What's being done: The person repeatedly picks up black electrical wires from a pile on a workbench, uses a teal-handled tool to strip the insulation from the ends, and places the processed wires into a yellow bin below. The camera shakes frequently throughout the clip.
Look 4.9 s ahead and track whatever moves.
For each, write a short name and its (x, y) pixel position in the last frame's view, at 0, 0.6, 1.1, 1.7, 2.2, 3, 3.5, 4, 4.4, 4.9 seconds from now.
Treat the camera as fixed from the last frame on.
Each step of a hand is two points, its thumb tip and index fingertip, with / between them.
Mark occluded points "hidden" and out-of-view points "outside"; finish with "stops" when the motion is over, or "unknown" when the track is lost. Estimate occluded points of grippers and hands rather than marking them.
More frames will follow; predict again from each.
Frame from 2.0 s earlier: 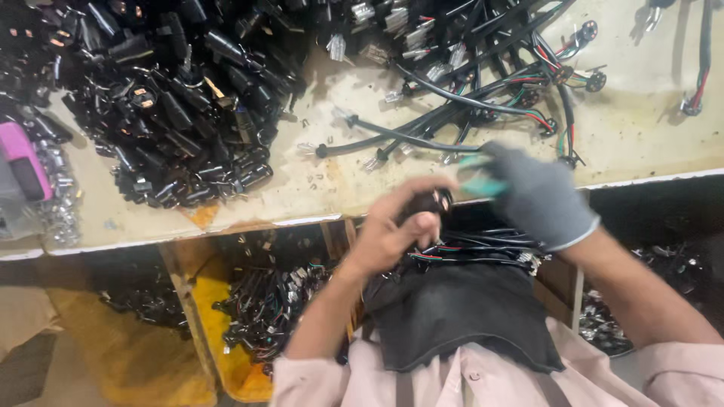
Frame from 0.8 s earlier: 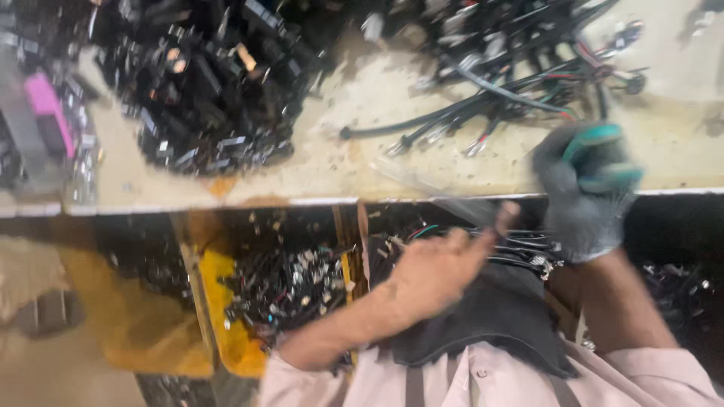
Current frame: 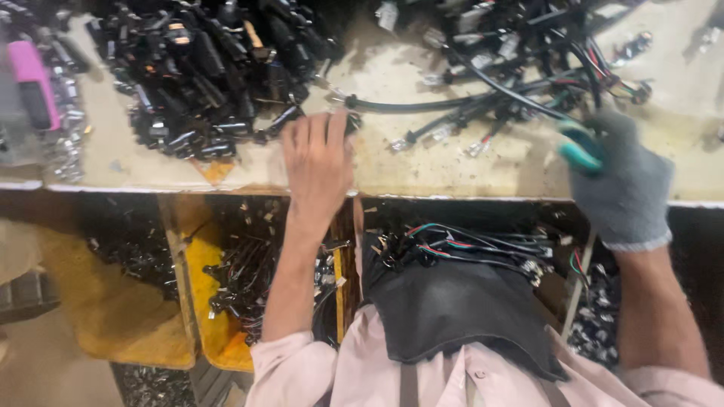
teal-handled pliers: (580, 147) (498, 252) (482, 298) (559, 166) (618, 184) (698, 182) (484, 210) (511, 174) (501, 217) (485, 290)
black cable with coloured wires: (509, 94) (387, 169) (386, 184) (417, 213) (408, 184) (426, 192) hidden hidden hidden hidden
black cable with coloured wires: hidden hidden hidden hidden hidden hidden (525, 111) (569, 101) (632, 84) (546, 155)
black plastic socket: (348, 122) (438, 228) (442, 236) (456, 252) (449, 243) hidden hidden hidden hidden hidden
black plastic socket: hidden hidden hidden hidden hidden hidden hidden hidden (444, 80) (463, 227)
left hand: (352, 140)/(344, 109) (449, 228)/(455, 214) (448, 238)/(457, 229) (470, 268)/(466, 234) (459, 244)/(456, 236) (480, 253)/(486, 208) (361, 125)/(352, 116) (351, 83)/(361, 65) (439, 99)/(434, 61) (465, 234)/(474, 208)
right hand: (575, 152)/(600, 135) (474, 224)/(475, 217) (459, 274)/(457, 255) (536, 200)/(531, 197) (553, 206)/(551, 206) (585, 167)/(601, 156) (519, 192)/(512, 186) (539, 204)/(533, 165) (614, 168)/(647, 139) (484, 258)/(478, 240)

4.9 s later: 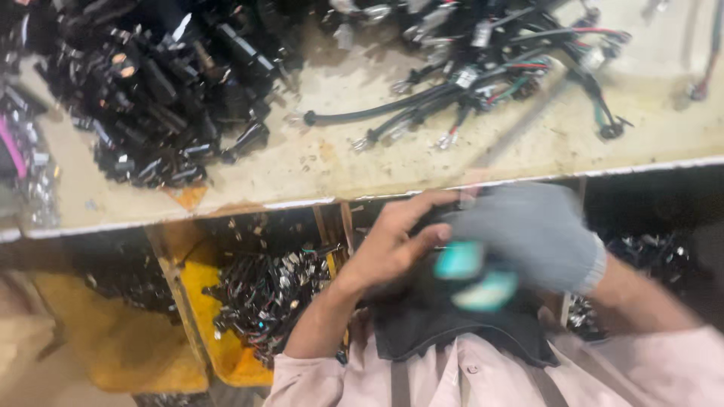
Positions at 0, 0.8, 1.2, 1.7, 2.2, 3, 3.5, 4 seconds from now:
teal-handled pliers: (473, 275) (658, 183) (469, 265) (527, 114) (444, 171) (494, 139) (520, 96) (479, 239)
black cable with coloured wires: (515, 133) (528, 173) hidden hidden hidden hidden hidden hidden
black cable with coloured wires: hidden hidden hidden hidden (392, 157) (432, 125) (434, 117) (379, 245)
black plastic socket: hidden hidden hidden hidden hidden (439, 229) (427, 219) (426, 219)
left hand: (444, 224)/(450, 196) (460, 276)/(473, 259) (438, 222)/(428, 222) (443, 155)/(450, 140) (339, 180)/(337, 162) (444, 236)/(442, 225) (437, 223)/(446, 184) (445, 225)/(448, 206)
right hand: (469, 243)/(460, 226) (582, 199)/(577, 172) (492, 271)/(475, 253) (554, 128)/(553, 99) (467, 154)/(450, 135) (509, 154)/(510, 121) (488, 137)/(484, 121) (460, 213)/(437, 200)

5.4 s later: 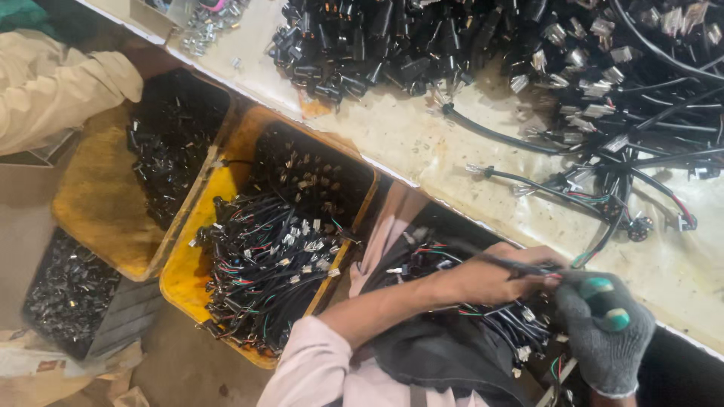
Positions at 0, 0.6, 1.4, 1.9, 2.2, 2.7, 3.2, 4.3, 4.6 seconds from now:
teal-handled pliers: (605, 303) (597, 262) (588, 215) (609, 222) (614, 214) (610, 220) (606, 226) (549, 204) (619, 281)
black cable with coloured wires: (498, 261) (469, 275) hidden hidden hidden hidden hidden hidden hidden
black cable with coloured wires: hidden hidden hidden hidden hidden hidden hidden (519, 211) (715, 206)
black plastic socket: (541, 277) (521, 287) hidden hidden hidden hidden hidden hidden hidden
black plastic socket: hidden hidden hidden hidden hidden hidden (338, 31) (474, 194) (483, 188)
left hand: (560, 285)/(567, 271) (518, 300)/(530, 283) (489, 173)/(490, 174) (435, 139)/(433, 116) (354, 142)/(353, 130) (349, 61)/(332, 28) (329, 41)/(343, 26) (489, 204)/(488, 184) (492, 198)/(493, 171)
right hand: (576, 285)/(574, 283) (561, 258)/(558, 253) (594, 216)/(602, 203) (608, 222)/(621, 207) (612, 216)/(626, 204) unknown

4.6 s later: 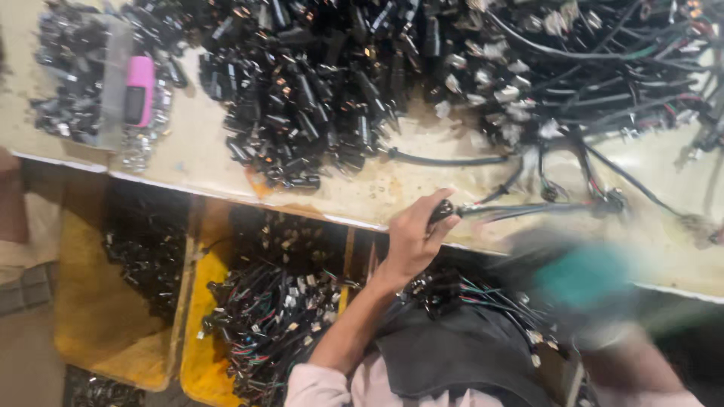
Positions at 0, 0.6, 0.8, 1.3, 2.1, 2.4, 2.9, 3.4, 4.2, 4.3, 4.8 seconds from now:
teal-handled pliers: (583, 277) (548, 219) (514, 285) (659, 335) (503, 259) (512, 236) (595, 245) (540, 255) (614, 272) (682, 271) (575, 176)
black cable with coloured wires: (639, 187) (651, 212) (590, 220) (556, 238) (490, 322) (490, 322) (490, 322) hidden hidden hidden hidden
black cable with coloured wires: hidden hidden hidden hidden (527, 190) (530, 183) (543, 195) (512, 205) (506, 209) (505, 211) hidden
black plastic socket: (440, 211) (467, 261) (478, 263) (489, 292) hidden hidden hidden hidden hidden hidden hidden
black plastic socket: hidden hidden hidden hidden hidden (437, 200) (441, 365) (437, 262) (477, 260) (476, 262) hidden
left hand: (451, 218)/(443, 192) (475, 265)/(484, 255) (483, 266)/(493, 254) (496, 292)/(502, 274) (372, 138)/(357, 117) (445, 206)/(444, 190) (456, 383)/(472, 360) (456, 272)/(462, 253) (491, 269)/(491, 256) (488, 268)/(490, 255) (529, 336)/(561, 291)
right hand: (536, 255)/(548, 228) (545, 216)/(556, 200) (518, 280)/(513, 252) (583, 314)/(575, 322) (534, 249)/(532, 242) (531, 242)/(537, 220) (556, 246)/(561, 252) (514, 242)/(519, 231) (532, 261)/(537, 255) (549, 259)/(554, 256) (541, 177)/(543, 169)

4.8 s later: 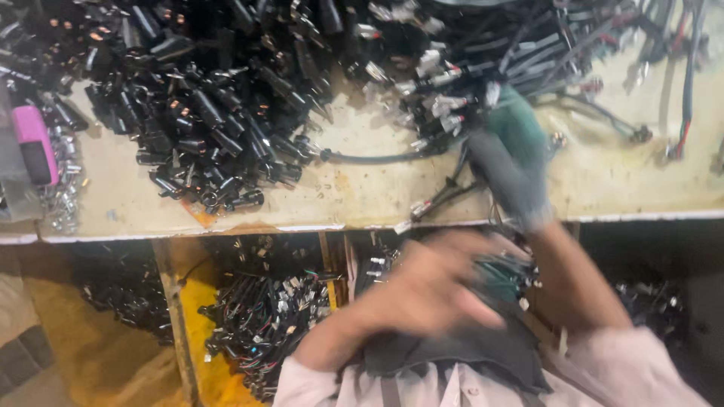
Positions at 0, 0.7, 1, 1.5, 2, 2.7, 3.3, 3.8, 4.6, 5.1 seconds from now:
teal-handled pliers: (515, 124) (532, 218) (488, 251) (454, 278) (561, 187) (451, 177) (463, 172) (481, 217) (463, 289) (602, 253)
black cable with coloured wires: (493, 153) (492, 155) (481, 160) (462, 171) (459, 173) hidden hidden hidden hidden hidden
black cable with coloured wires: (385, 158) (385, 158) (385, 158) (385, 158) (385, 158) (377, 176) (402, 169) (415, 173) (385, 194) (402, 213)
black plastic socket: hidden hidden (361, 211) (428, 230) (427, 233) hidden hidden hidden hidden hidden
black plastic socket: hidden hidden hidden hidden hidden hidden (335, 167) (440, 252) (435, 244) (442, 268)
left hand: (490, 313)/(517, 257) (292, 176)/(297, 159) (346, 212)/(368, 187) (441, 235)/(447, 219) (440, 236)/(441, 217) (423, 297)/(427, 277) (372, 181)/(347, 158) (447, 253)/(442, 229) (449, 252)/(453, 233) (460, 276)/(460, 247)
right hand: (480, 134)/(481, 124) (523, 216)/(528, 196) (505, 238)/(494, 219) (463, 252)/(458, 234) (503, 201)/(506, 214) (474, 176)/(457, 147) (487, 181)/(466, 159) (497, 203)/(493, 184) (461, 254)/(458, 240) (519, 253)/(528, 249)

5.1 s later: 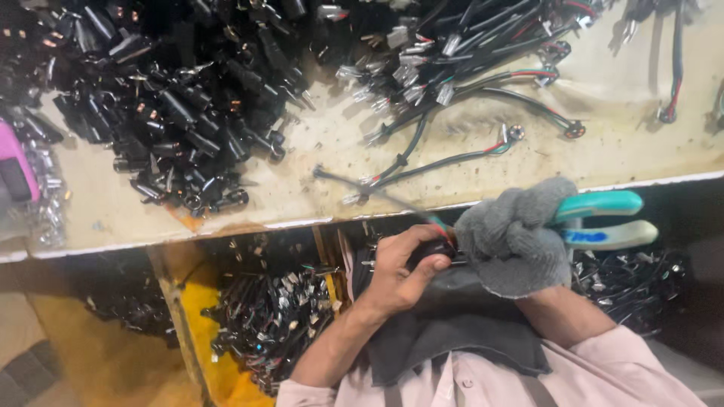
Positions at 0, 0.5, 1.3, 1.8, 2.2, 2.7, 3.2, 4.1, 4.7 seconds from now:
teal-handled pliers: (590, 220) (522, 167) (484, 178) (489, 202) (591, 189) (493, 152) (488, 178) (469, 232) (473, 225)
black cable with coloured wires: (439, 165) (435, 175) (419, 176) (372, 198) (385, 216) hidden hidden hidden hidden
black cable with coloured wires: (469, 88) (469, 88) (469, 88) (469, 88) (469, 88) (431, 118) (434, 130) (376, 156) (338, 140)
black plastic socket: hidden hidden (424, 228) (436, 229) (440, 251) hidden hidden hidden hidden
black plastic socket: hidden hidden hidden hidden hidden hidden hidden (415, 234) (392, 164)
left hand: (451, 256)/(449, 227) (284, 173)/(295, 144) (436, 242)/(447, 217) (449, 234)/(445, 213) (465, 258)/(462, 224) (325, 107)/(302, 69) (283, 62)/(254, 27) (435, 239)/(430, 207) (406, 169)/(400, 146)
right hand: (506, 228)/(515, 223) (534, 172)/(502, 142) (497, 178)/(496, 152) (461, 216)/(465, 213) (519, 213)/(528, 210) (502, 139)/(505, 133) (507, 182)/(501, 158) (443, 222)/(442, 214) (475, 210)/(468, 183)

